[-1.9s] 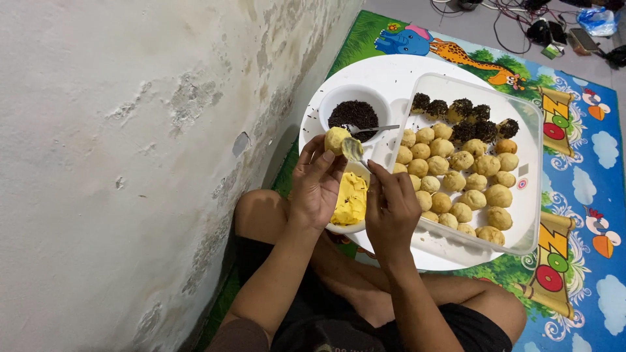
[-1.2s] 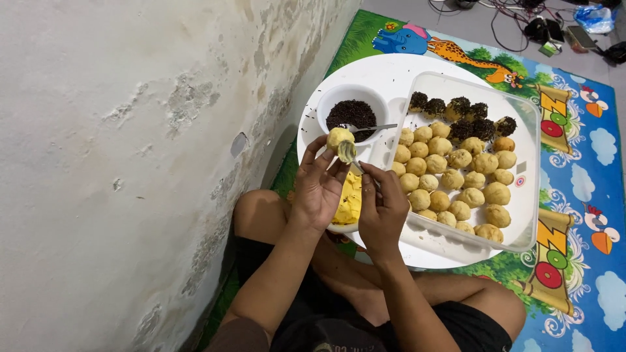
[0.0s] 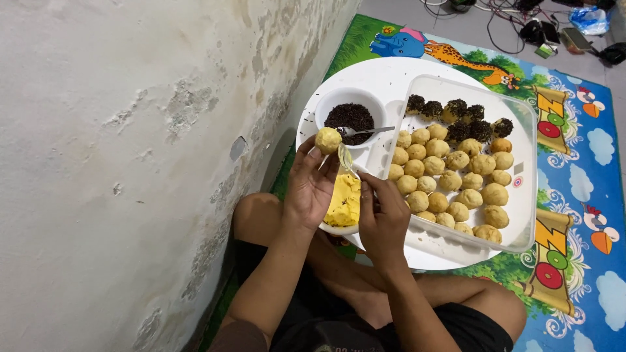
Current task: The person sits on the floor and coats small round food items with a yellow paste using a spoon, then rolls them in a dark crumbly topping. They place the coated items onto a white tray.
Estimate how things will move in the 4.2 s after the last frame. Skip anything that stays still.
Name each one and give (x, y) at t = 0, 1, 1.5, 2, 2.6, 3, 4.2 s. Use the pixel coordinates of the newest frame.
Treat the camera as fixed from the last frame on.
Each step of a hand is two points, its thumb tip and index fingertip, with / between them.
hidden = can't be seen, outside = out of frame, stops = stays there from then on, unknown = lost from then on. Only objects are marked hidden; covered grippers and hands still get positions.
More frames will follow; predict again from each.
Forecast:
metal spoon with yellow paste: (353, 171) (354, 171) (363, 162) (361, 163) (358, 173) (359, 164) (362, 178)
left hand: (316, 150)/(314, 137) (316, 152)/(321, 139) (320, 154)/(327, 140) (319, 156)/(325, 140) (317, 156)/(323, 140) (320, 159)/(319, 141) (329, 162)/(322, 141)
right hand: (367, 182)/(359, 173) (365, 183)/(359, 173) (378, 174)/(368, 163) (375, 175)/(369, 166) (373, 182)/(365, 174) (372, 173)/(365, 165) (379, 187)/(372, 180)

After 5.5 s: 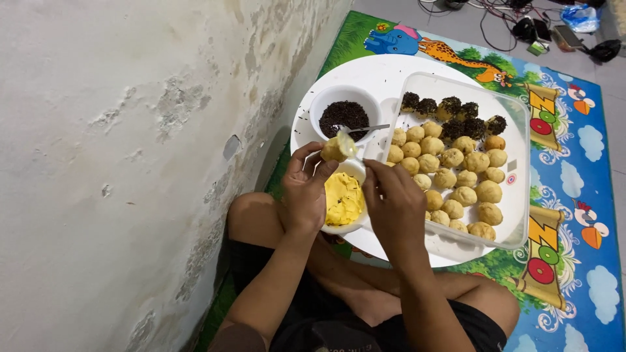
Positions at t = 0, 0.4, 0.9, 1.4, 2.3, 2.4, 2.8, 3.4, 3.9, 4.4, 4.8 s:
metal spoon with yellow paste: (359, 160) (359, 166) (349, 164) (347, 168) (361, 173) (367, 163) (363, 173) (365, 164) (367, 161) (361, 166) (364, 174)
left hand: (339, 161)/(320, 143) (329, 159)/(312, 143) (323, 156)/(312, 141) (323, 156)/(317, 142) (315, 153)/(314, 137) stops
right hand: (369, 170)/(363, 163) (372, 178)/(367, 169) (366, 177)/(361, 168) (364, 180)/(360, 169) (368, 186)/(364, 179) (375, 174)/(370, 165) (373, 186)/(368, 178) (378, 174)/(370, 166) (381, 170)/(374, 165) (377, 175)/(367, 168) (377, 185)/(370, 179)

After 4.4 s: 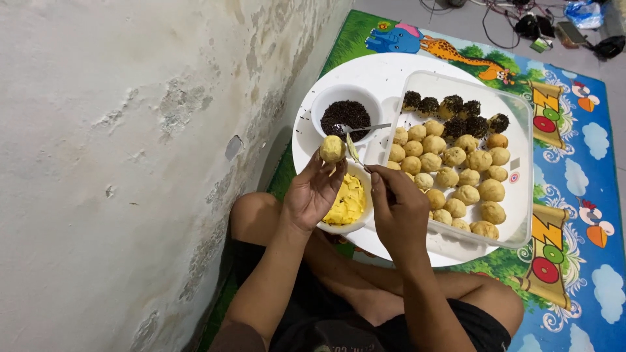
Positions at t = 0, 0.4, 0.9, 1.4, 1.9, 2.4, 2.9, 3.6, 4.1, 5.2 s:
small round dough ball: (333, 149) (329, 148) (317, 139) (316, 134) (332, 91) (332, 93) (325, 92) (342, 99) stops
metal spoon with yellow paste: (362, 164) (366, 173) (364, 189) (351, 204) stops
metal sprinkle spoon: (364, 128) (364, 128) (364, 128) (364, 128) (356, 131) (363, 104) (360, 114) (373, 81) (372, 73) (381, 100)
left hand: (319, 157)/(327, 144) (316, 156)/(323, 141) (303, 151)/(305, 134) (300, 143)/(304, 128) (317, 96)/(323, 92) (319, 96)/(325, 92) (312, 95)/(318, 89) (333, 96)/(333, 92) (334, 95)/(334, 92) (330, 97)/(330, 98)
right hand: (378, 173)/(368, 167) (378, 183)/(371, 177) (370, 196)/(366, 192) (364, 178)/(363, 168) (368, 130)/(367, 130) (377, 102)/(373, 97) (367, 113)/(369, 113) (387, 79)/(388, 77) (386, 72)/(387, 75) (389, 94)/(390, 98)

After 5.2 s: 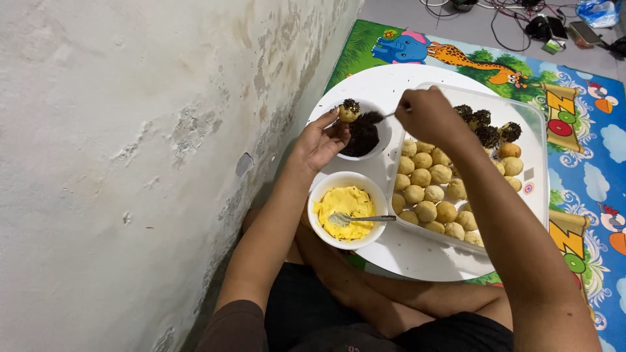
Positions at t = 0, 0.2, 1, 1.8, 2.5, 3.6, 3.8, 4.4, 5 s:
metal sprinkle spoon: (388, 115) (397, 97) (388, 109) (397, 99) (387, 92) (374, 122) (383, 115) (382, 96) (386, 107)
right hand: (397, 110)/(397, 113) (409, 95)/(411, 96) (397, 107)/(399, 108) (407, 95)/(410, 97) (398, 92)/(399, 93) (381, 122)/(382, 124) (394, 111)/(395, 112) (394, 97)/(392, 96) (396, 104)/(399, 107)

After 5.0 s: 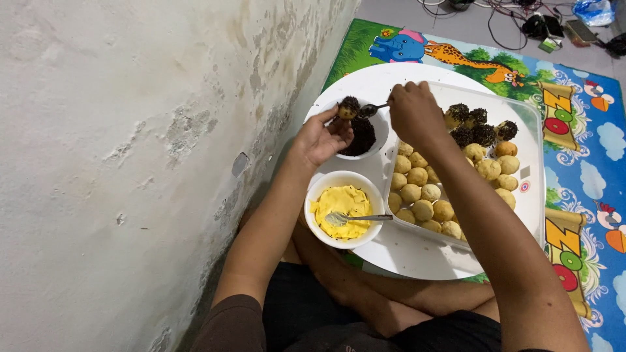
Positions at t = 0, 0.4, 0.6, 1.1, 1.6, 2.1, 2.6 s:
small round dough ball: (348, 108) (344, 96) (338, 94) (344, 104) stops
metal sprinkle spoon: (382, 106) (359, 120) (366, 125) (394, 91) (381, 87) (388, 86) (391, 96)
left hand: (338, 110)/(343, 116) (332, 93)/(337, 98) (326, 94)/(329, 98) (332, 105)/(334, 110) (339, 106)/(344, 111) stops
right hand: (392, 103)/(395, 105) (372, 128)/(367, 123) (377, 133)/(378, 128) (407, 85)/(406, 90) (396, 85)/(392, 88) (401, 87)/(398, 88) (403, 98)/(400, 98)

